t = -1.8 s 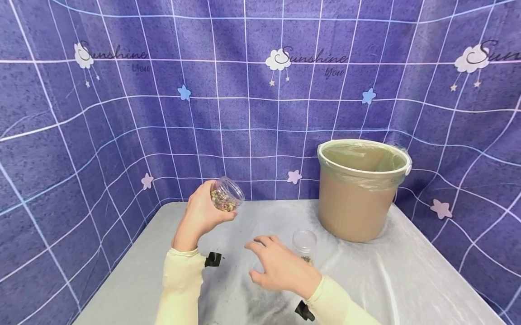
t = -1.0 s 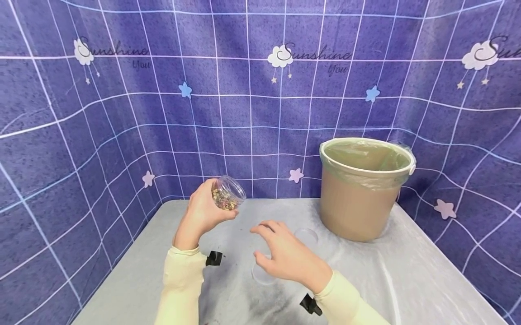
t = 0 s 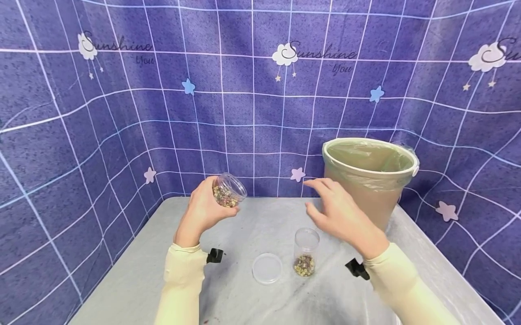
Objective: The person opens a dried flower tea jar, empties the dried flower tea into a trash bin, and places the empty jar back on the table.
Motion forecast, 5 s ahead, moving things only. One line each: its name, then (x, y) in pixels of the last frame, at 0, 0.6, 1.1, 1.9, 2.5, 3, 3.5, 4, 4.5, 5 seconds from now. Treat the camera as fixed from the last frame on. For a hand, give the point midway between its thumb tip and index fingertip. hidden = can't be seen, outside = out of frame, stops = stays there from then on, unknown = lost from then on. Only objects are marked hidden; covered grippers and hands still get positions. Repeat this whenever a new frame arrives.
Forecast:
clear plastic tea jar: (229, 191) (229, 191) (230, 191) (230, 192) (228, 190) (244, 182) (265, 168) (283, 158) (294, 150) (306, 144)
left hand: (224, 194) (224, 194) (224, 195) (224, 196) (224, 195) (239, 186) (259, 172) (277, 163) (287, 154) (297, 148)
right hand: (301, 192) (354, 171) (376, 169) (379, 177) stops

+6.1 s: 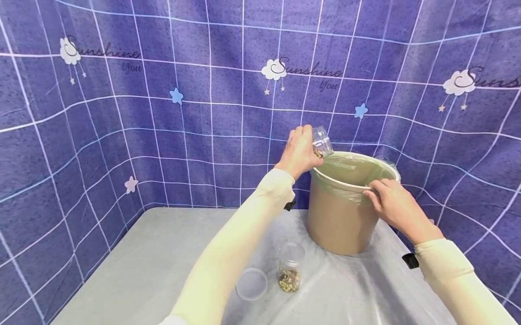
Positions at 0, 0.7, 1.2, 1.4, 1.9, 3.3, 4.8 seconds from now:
clear plastic tea jar: (319, 144) (339, 143) (350, 143) (352, 145) (355, 149) (354, 155) (354, 160)
left hand: (311, 148) (329, 149) (338, 148) (339, 149) (341, 149) (343, 150) (354, 149)

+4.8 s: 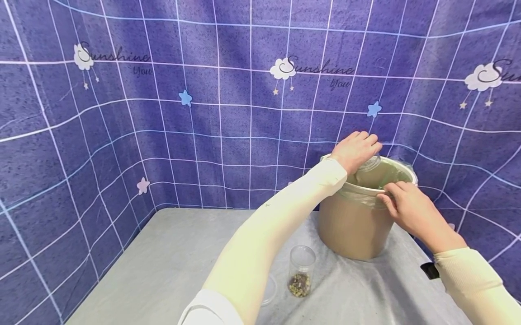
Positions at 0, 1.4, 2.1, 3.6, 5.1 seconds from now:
clear plastic tea jar: (367, 161) (367, 161) (368, 160) (366, 156) (357, 142)
left hand: (367, 150) (367, 156) (368, 155) (363, 147) (344, 139)

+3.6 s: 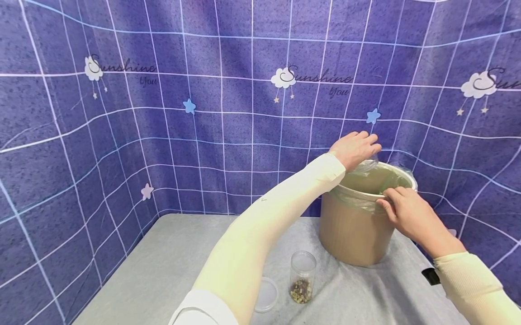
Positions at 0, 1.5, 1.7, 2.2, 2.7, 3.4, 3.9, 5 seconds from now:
clear plastic tea jar: (365, 162) (355, 148) (355, 144) (353, 142) (351, 147) (338, 153) (329, 163) (282, 196)
left hand: (362, 152) (343, 145) (341, 143) (340, 143) (339, 150) (326, 158) (320, 165) (280, 199)

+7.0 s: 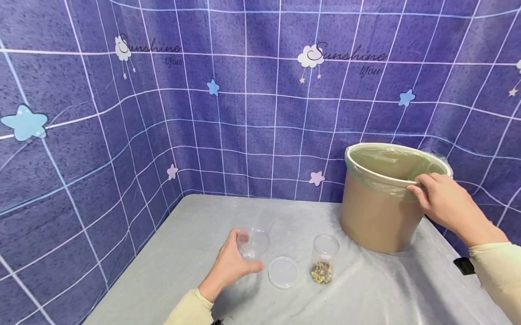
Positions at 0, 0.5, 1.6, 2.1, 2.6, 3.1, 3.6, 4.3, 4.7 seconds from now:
clear plastic tea jar: (253, 245) (253, 251) (251, 259) (250, 261) (249, 262) stops
left hand: (250, 249) (249, 255) (247, 262) (246, 264) (246, 264) (246, 262) (247, 262) (247, 263) (246, 252)
right hand: (409, 189) (408, 188) (407, 186) (406, 180) (400, 189) (392, 199) (384, 213) (373, 228) (369, 232)

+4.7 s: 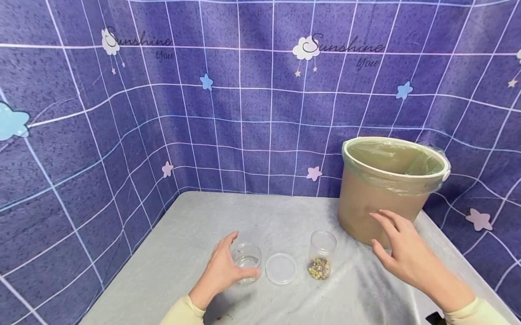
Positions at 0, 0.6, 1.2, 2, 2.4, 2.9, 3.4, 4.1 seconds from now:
left hand: (243, 250) (262, 238) (292, 247) (312, 256) (317, 259) (322, 263) stops
right hand: (367, 229) (361, 236) (358, 241) (352, 243) (350, 246) (350, 246) (349, 247) (348, 243)

